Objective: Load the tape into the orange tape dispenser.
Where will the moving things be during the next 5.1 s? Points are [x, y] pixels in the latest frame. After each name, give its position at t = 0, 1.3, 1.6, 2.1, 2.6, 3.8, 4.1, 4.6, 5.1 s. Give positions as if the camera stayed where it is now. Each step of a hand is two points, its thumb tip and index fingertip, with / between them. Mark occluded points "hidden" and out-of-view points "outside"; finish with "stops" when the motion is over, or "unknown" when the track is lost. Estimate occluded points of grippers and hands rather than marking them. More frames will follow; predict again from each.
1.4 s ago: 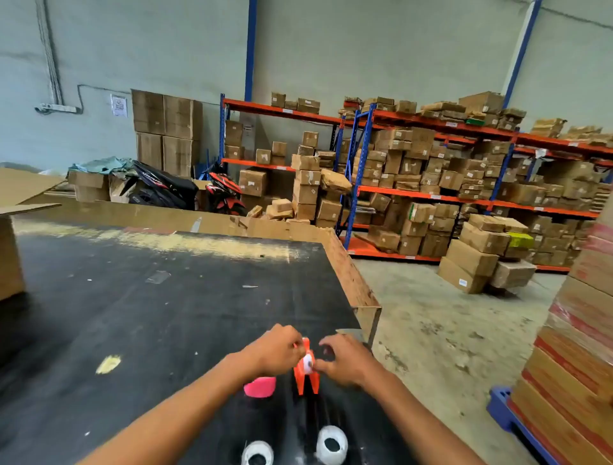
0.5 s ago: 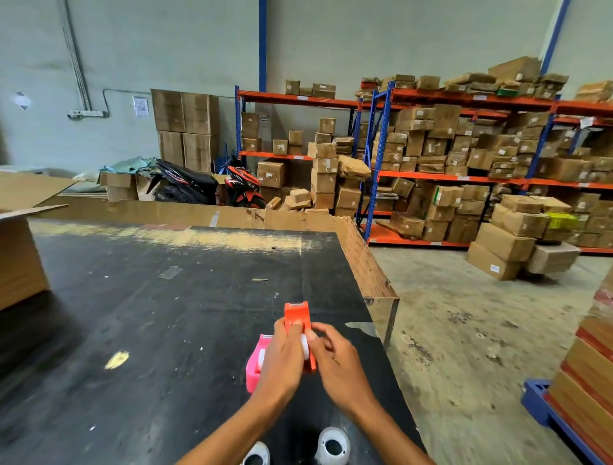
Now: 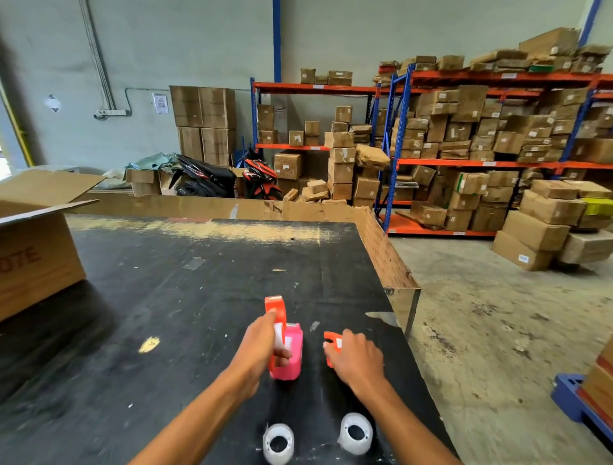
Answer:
orange tape dispenser body: [276, 324] [283, 416] [249, 413] [265, 430] [257, 368] [304, 378] [288, 388] [259, 426] outside
orange dispenser side cover: [331, 345] [326, 360] [326, 360] [326, 360] [325, 355] [325, 374] [309, 399] [283, 443] outside
clear tape roll: [355, 433] [354, 433] [299, 416] [273, 446] [270, 375] [312, 386] [295, 406] [267, 448] outside
empty white tape core: [279, 336] hidden [413, 464] stops
left hand: [274, 312]/[286, 328] [294, 394]/[303, 393] [258, 390]/[266, 389] [276, 400]/[290, 416] [263, 350]/[274, 360] [309, 354]/[323, 364] [291, 366]/[311, 376] [264, 395]/[281, 384] [275, 441]/[290, 449]
right hand: [328, 340]/[343, 341] [339, 437]/[347, 399] [291, 394]/[288, 409] [258, 411]/[271, 440] [325, 328]/[322, 358] [319, 378]/[316, 358] [303, 397]/[290, 400] [267, 437]/[263, 407] outside

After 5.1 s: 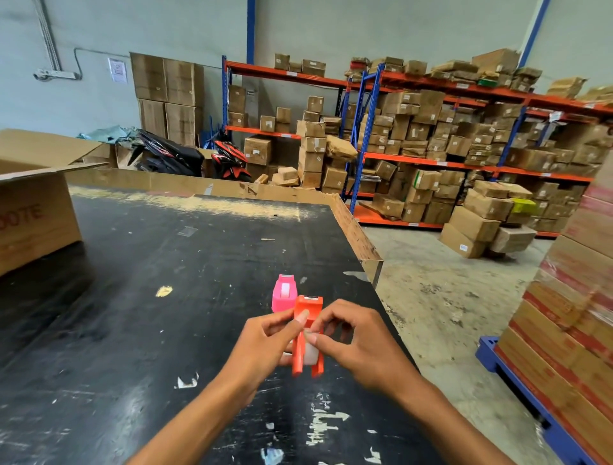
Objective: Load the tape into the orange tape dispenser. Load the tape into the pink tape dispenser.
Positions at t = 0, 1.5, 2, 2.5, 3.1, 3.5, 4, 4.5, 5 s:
orange tape dispenser body: [306, 331] [321, 302] [329, 290] [328, 286] [321, 286] stops
orange dispenser side cover: [319, 350] [327, 313] [336, 298] stops
clear tape roll: [310, 350] [316, 320] [330, 296] [328, 291] stops
empty white tape core: [285, 290] [285, 290] [285, 290] [285, 290] [285, 290] [285, 290] [296, 279] [314, 292] [315, 312]
small translucent spindle: hidden hidden hidden hidden hidden hidden [296, 279] [312, 292] [309, 312]
left hand: [308, 313]/[319, 316] [328, 301]/[331, 294] [331, 280]/[328, 287] [324, 284]/[325, 294] [311, 275]/[313, 268] [292, 306]/[284, 297] [294, 305]/[279, 296] [307, 285]/[312, 298] [310, 310]/[318, 320]
right hand: [307, 337]/[311, 337] [320, 277]/[320, 273] [340, 277]/[333, 292] [333, 285]/[329, 295] [335, 267]/[332, 277] [289, 295]/[288, 294] [293, 284]/[295, 281] [309, 302]/[312, 273] [308, 317]/[309, 299]

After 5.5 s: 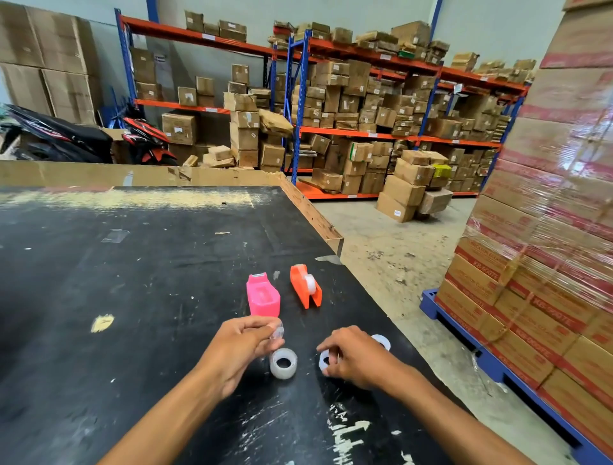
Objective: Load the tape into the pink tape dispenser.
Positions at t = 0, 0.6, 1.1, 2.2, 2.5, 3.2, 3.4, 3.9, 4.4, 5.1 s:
clear tape roll: [284, 363] [267, 335] [263, 325] [264, 284] [264, 288] stops
small translucent spindle: [276, 332] [245, 336] [256, 327] hidden hidden hidden hidden hidden hidden hidden
left hand: [275, 328]/[283, 325] [243, 330]/[249, 327] [257, 326]/[271, 320] [252, 293]/[259, 283] [258, 293]/[264, 289] [259, 292]/[265, 288] [259, 294]/[262, 287] [259, 295]/[259, 287] [265, 285]/[261, 298] [266, 288]/[260, 298]
right hand: [321, 369]/[312, 348] [259, 339]/[265, 314] [258, 337]/[257, 313] [265, 280]/[263, 269] [265, 285]/[262, 278] [262, 293]/[262, 287] [264, 293]/[263, 282] [259, 279]/[263, 279] [250, 272]/[256, 275] [255, 276]/[258, 277]

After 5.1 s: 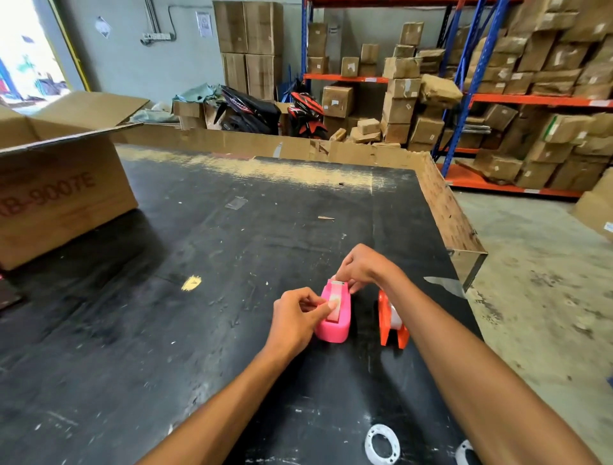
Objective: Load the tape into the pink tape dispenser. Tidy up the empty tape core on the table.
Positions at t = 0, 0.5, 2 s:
empty white tape core: [466, 454] [466, 454] [279, 325]
empty white tape core: [382, 445] [382, 445] [223, 318]
left hand: [335, 302]/[326, 312] [330, 299]/[315, 284] [226, 321]/[221, 318]
right hand: [334, 281]/[339, 282] [366, 275]/[370, 281] [275, 329]/[272, 310]

